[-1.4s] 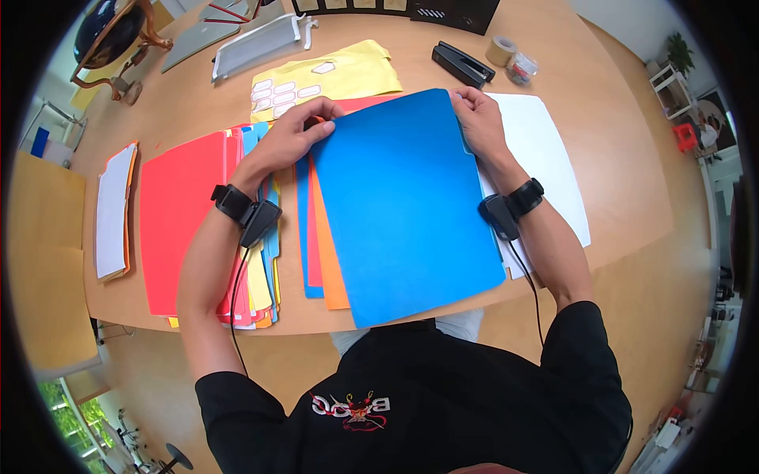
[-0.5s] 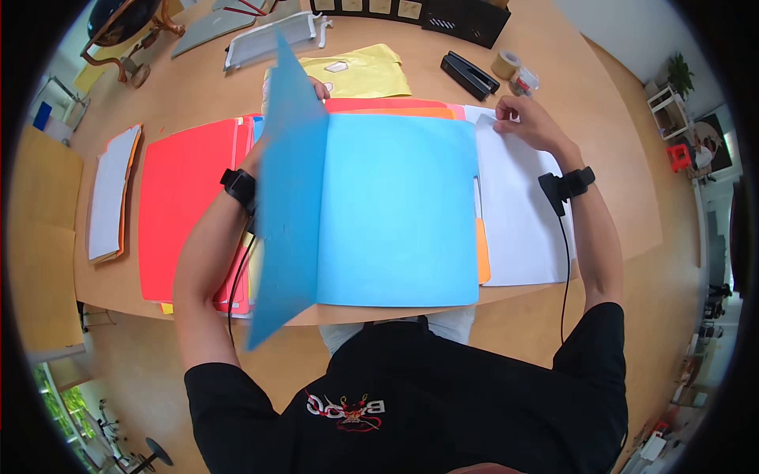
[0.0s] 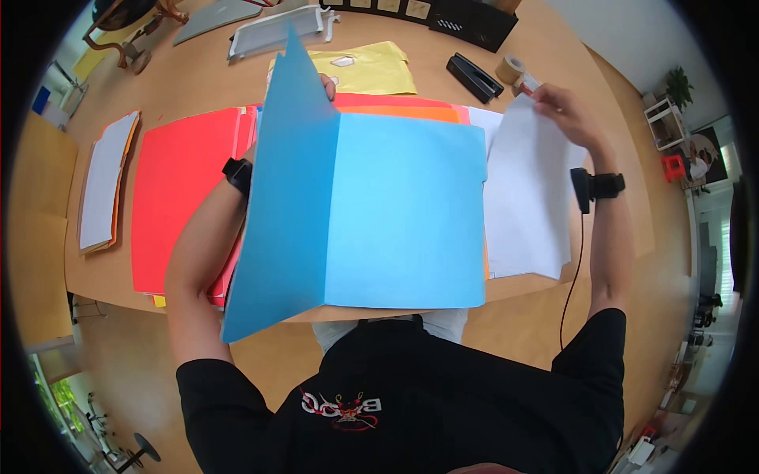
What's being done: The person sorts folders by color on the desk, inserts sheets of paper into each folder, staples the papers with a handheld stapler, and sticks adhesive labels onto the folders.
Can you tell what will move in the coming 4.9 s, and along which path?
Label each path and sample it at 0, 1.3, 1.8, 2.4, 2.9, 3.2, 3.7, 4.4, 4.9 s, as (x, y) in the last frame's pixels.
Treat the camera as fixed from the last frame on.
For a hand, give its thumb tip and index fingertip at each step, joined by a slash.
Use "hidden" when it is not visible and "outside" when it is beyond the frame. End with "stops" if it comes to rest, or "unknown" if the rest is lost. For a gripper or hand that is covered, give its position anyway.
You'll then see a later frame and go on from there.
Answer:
blue file folder: (370, 211) (357, 204) (364, 199) (359, 199) (421, 160) (424, 182) (418, 183) (405, 153) (176, 198)
orange folder with white label: (409, 113) (409, 113) (409, 113) (409, 113) (409, 113) (409, 113) (409, 113) (409, 113) (404, 197)
black stapler: (474, 77) (474, 77) (470, 69) (431, 49) (479, 72) (485, 78) stops
white sheet of paper: (530, 190) (437, 197) (447, 193) (445, 195) hidden hidden hidden hidden hidden
left hand: (323, 88)/(326, 99) (337, 95)/(332, 104) (332, 91)/(337, 103) (358, 80)/(365, 86) (349, 89)/(346, 74) (360, 112)/(353, 101) (351, 109)/(347, 102) (329, 53)/(334, 44) (135, 125)/(139, 127)
right hand: (538, 106)/(539, 105) (387, 97)/(397, 87) (461, 78)/(476, 68) (416, 59)/(428, 41) (468, 78)/(483, 73) (410, 56)/(414, 46) (349, 89)/(350, 85) (480, 92)/(475, 91) (454, 126)/(462, 112)

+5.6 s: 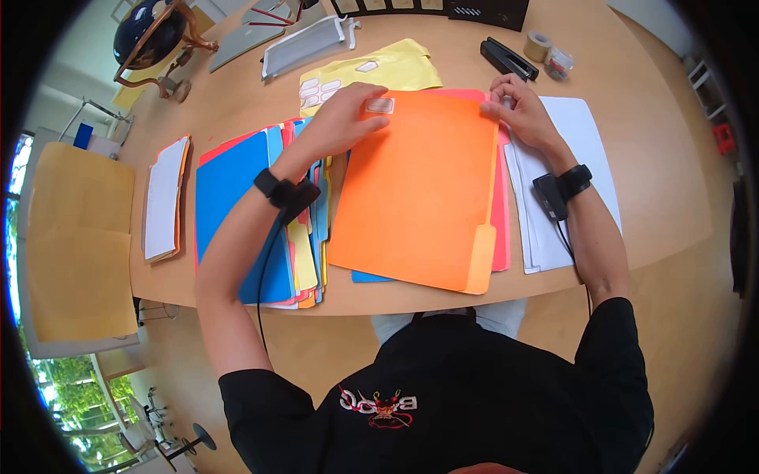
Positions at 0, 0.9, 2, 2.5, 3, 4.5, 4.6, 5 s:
orange folder with white label: (419, 190) (445, 194) (401, 199) (397, 202) (333, 200) (337, 202) (342, 196) (434, 195)
black stapler: (509, 60) (509, 60) (509, 60) (509, 60) (509, 60) (396, 51) (441, 42) (504, 59)
white sheet of paper: (563, 178) (563, 178) (560, 178) (556, 114) (408, 192) (429, 199) (387, 199) hidden
left hand: (385, 117)/(378, 94) (392, 117)/(392, 114) (318, 96)/(332, 100) (328, 92)/(343, 98) (323, 93)/(338, 100) (278, 226)/(287, 226) (348, 100)/(355, 102) (377, 113)/(386, 98)
right hand: (483, 107)/(496, 107) (489, 96)/(482, 96) (593, 116)/(599, 117) (613, 21)/(607, 21) (474, 106)/(479, 112) (385, 59)/(398, 45) (431, 51)/(439, 38) (497, 67)/(509, 56)

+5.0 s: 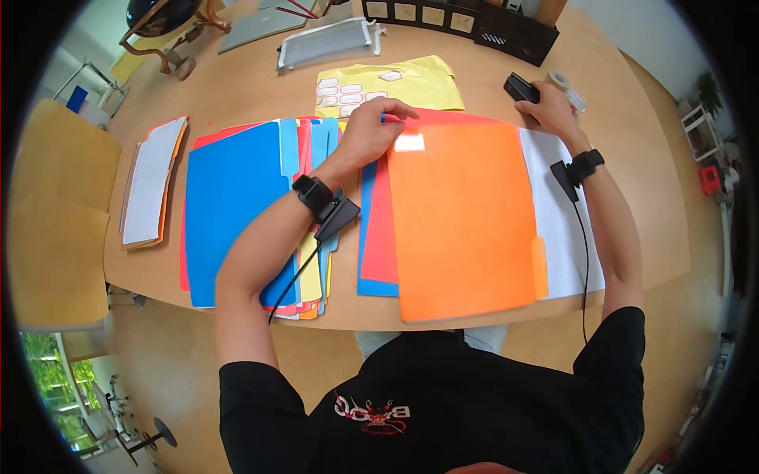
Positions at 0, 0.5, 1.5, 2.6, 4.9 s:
orange folder with white label: (465, 220) (469, 234) (461, 210) (224, 215) (235, 197)
red file folder: (381, 237) (381, 237) (381, 237) (450, 206) (412, 213)
left hand: (403, 127)/(413, 113) (420, 165)/(402, 133) (413, 124)/(410, 114) (181, 154)/(182, 152) (359, 93)/(369, 98)
right hand: (518, 100)/(530, 91) (403, 97)/(385, 83) (494, 125)/(504, 111) (498, 139)/(510, 129) (599, 151)/(603, 153)

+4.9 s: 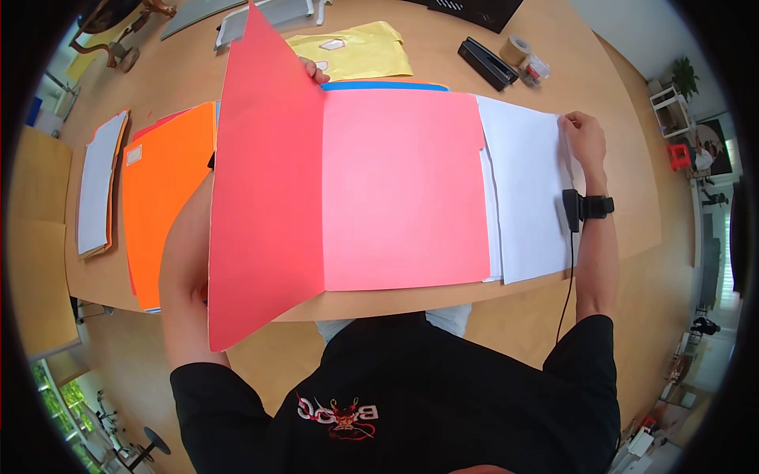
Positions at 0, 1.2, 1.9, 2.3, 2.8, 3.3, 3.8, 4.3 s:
red file folder: (356, 190) (292, 189) (291, 188) (292, 187) (313, 181) (377, 183) (385, 194) (376, 179)
black stapler: (489, 64) (489, 64) (481, 56) (445, 38) (425, 19) (470, 53) (478, 58) (478, 58)
white sheet of paper: (528, 190) (400, 189) (391, 186) (392, 185) (367, 175) hidden hidden hidden
left hand: (293, 64)/(304, 68) (301, 70)/(309, 77) (305, 73)/(313, 80) (307, 72)/(316, 76) (315, 57)/(334, 59) (342, 86)/(341, 74) (344, 93)/(341, 92) (332, 66)/(330, 67)
right hand: (564, 119)/(568, 122) (457, 89)/(459, 94) (477, 53)/(491, 38) (432, 39)/(447, 31) (416, 28)/(426, 9) (458, 59)/(471, 52) (335, 67)/(320, 64) (337, 76)/(366, 72)

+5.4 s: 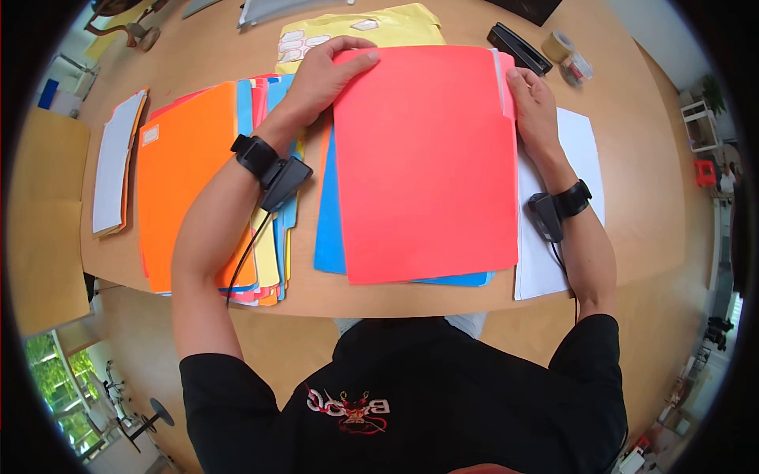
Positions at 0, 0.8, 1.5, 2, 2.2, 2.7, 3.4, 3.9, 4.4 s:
red file folder: (427, 166) (173, 161) (189, 169) stops
blue file folder: (330, 225) (413, 173) (412, 173) (418, 172) (420, 177) (418, 157) (416, 164) (460, 187) (449, 171)
left hand: (376, 56)/(372, 52) (115, 90)/(123, 85) (354, 88)/(341, 90) (381, 92)/(342, 58) (398, 118)/(383, 81) (358, 57)/(351, 48) (344, 47)/(347, 48) (386, 83)/(397, 70) (363, 73)/(378, 67)
right hand: (513, 71)/(498, 74) (490, 84)/(492, 79) (483, 90)/(495, 84) (482, 91)/(494, 82) (482, 91)/(494, 82) (507, 71)/(499, 76) (516, 68)/(495, 75) (521, 73)/(502, 74) (515, 68)/(500, 78)

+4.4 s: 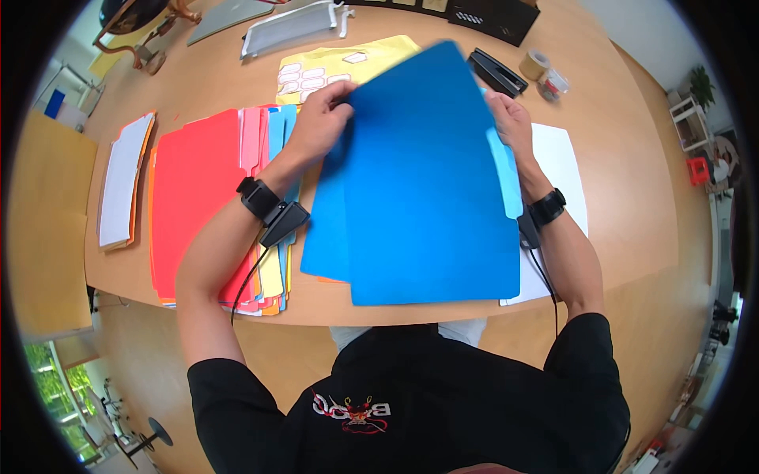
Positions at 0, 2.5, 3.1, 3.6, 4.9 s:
blue file folder: (432, 190) (324, 198) (328, 200) (327, 198) (442, 192)
black stapler: (498, 72) (498, 72) (491, 69) (466, 51) (488, 74)
white sheet of paper: (555, 190) (428, 198) (423, 203) (423, 206) hidden
left hand: (352, 104)/(365, 98) (317, 92)/(327, 98) (320, 91)/(331, 97) (318, 86)/(330, 93) (372, 115)/(373, 105)
right hand: (489, 91)/(476, 101) (466, 118)/(460, 115) (490, 80)/(508, 83) (457, 58)/(470, 44) (471, 60)/(487, 57)

